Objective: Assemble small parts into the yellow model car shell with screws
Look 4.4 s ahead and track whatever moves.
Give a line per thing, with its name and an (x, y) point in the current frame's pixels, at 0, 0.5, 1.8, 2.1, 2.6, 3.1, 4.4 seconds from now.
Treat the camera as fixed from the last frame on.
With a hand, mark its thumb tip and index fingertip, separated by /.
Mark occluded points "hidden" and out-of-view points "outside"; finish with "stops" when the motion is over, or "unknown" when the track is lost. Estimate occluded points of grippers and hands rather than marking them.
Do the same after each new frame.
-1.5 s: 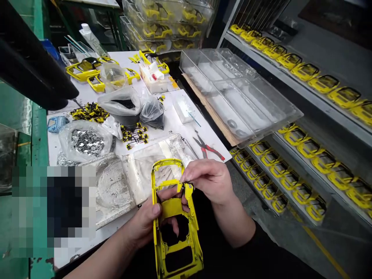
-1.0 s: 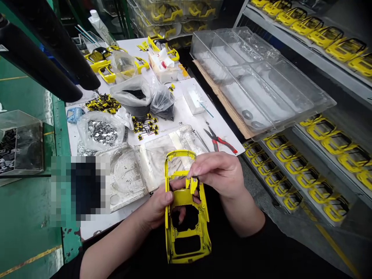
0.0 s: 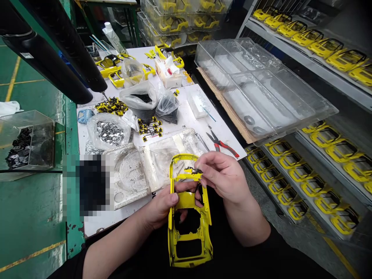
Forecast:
yellow model car shell: (189, 209) (195, 218) (212, 227) (216, 226) (213, 219) (210, 217) (208, 218)
black bar with yellow mirrors: (193, 170) (197, 176) (209, 180) (213, 178) (210, 175) (207, 172) (201, 175)
left hand: (177, 195)/(202, 187) (178, 191)/(203, 195) (215, 177)/(210, 176) (217, 179)/(207, 173) (209, 175)/(198, 166) (207, 172)/(199, 165) (200, 187)/(192, 167)
right hand: (197, 168)/(197, 170) (200, 177)/(198, 181) (220, 180)/(211, 170) (224, 178)/(216, 165) (222, 177)/(218, 163) (219, 173)/(214, 160) (212, 174)/(205, 163)

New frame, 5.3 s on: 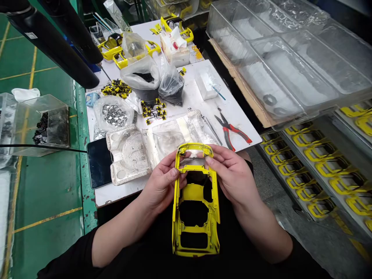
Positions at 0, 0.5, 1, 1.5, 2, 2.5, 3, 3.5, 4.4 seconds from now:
yellow model car shell: (195, 199) (196, 200) (196, 200) (194, 202) (189, 195) (183, 192) (185, 191) stops
black bar with yellow mirrors: (194, 158) (195, 158) (195, 158) (193, 157) (191, 161) (181, 156) (181, 157) (183, 159) (184, 159)
left hand: (182, 169)/(186, 152) (180, 170)/(186, 154) (182, 174)/(186, 152) (186, 174)/(190, 154) (184, 172)/(190, 154) (173, 166)/(181, 151) (174, 167)/(181, 153) (178, 166)/(183, 152) (178, 167)/(184, 151)
right hand: (206, 157)/(206, 146) (207, 159)/(208, 146) (207, 160)/(207, 147) (207, 149)/(206, 135) (150, 77)/(150, 75) (144, 85)/(149, 82) (140, 82)/(148, 81) (131, 87)/(134, 86) (36, 55)/outside

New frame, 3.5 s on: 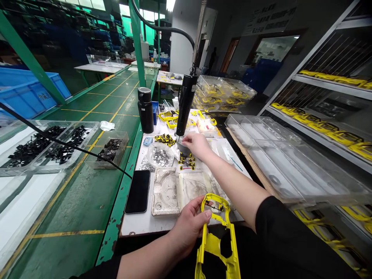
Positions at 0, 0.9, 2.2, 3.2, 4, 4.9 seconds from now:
yellow model car shell: (217, 240) (218, 241) (221, 254) stops
black electric screwdriver: (185, 105) (183, 97) (265, 168) (254, 163) (253, 161) (233, 147)
right hand: (181, 143)/(183, 142) (172, 132)/(179, 111) (252, 174)/(235, 166) (235, 172)/(228, 175) (235, 169)/(228, 172) (231, 166)/(223, 160)

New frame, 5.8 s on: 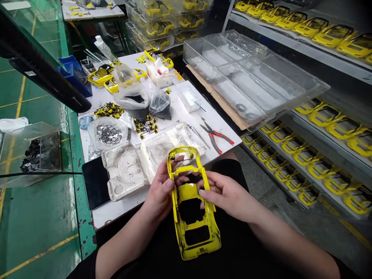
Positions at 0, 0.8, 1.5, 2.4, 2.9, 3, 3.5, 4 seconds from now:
yellow model car shell: (192, 201) (184, 209) (184, 208) (180, 208) (181, 208) (181, 208) (182, 207) (182, 194)
black bar with yellow mirrors: (183, 160) (174, 164) (174, 163) (170, 164) (168, 164) (168, 165) (170, 165) (175, 165)
left hand: (174, 179)/(175, 156) (167, 181)/(181, 158) (167, 180)/(179, 158) (161, 183)/(177, 155) (156, 181)/(178, 155) (156, 180)/(178, 154) (162, 182)/(181, 159) (164, 176)/(178, 158)
right hand: (198, 194)/(190, 182) (191, 198)/(184, 180) (191, 197)/(185, 181) (187, 196)/(180, 181) (186, 194)/(180, 191) (187, 193)/(182, 194) (193, 187)/(182, 190) (197, 191)/(184, 196)

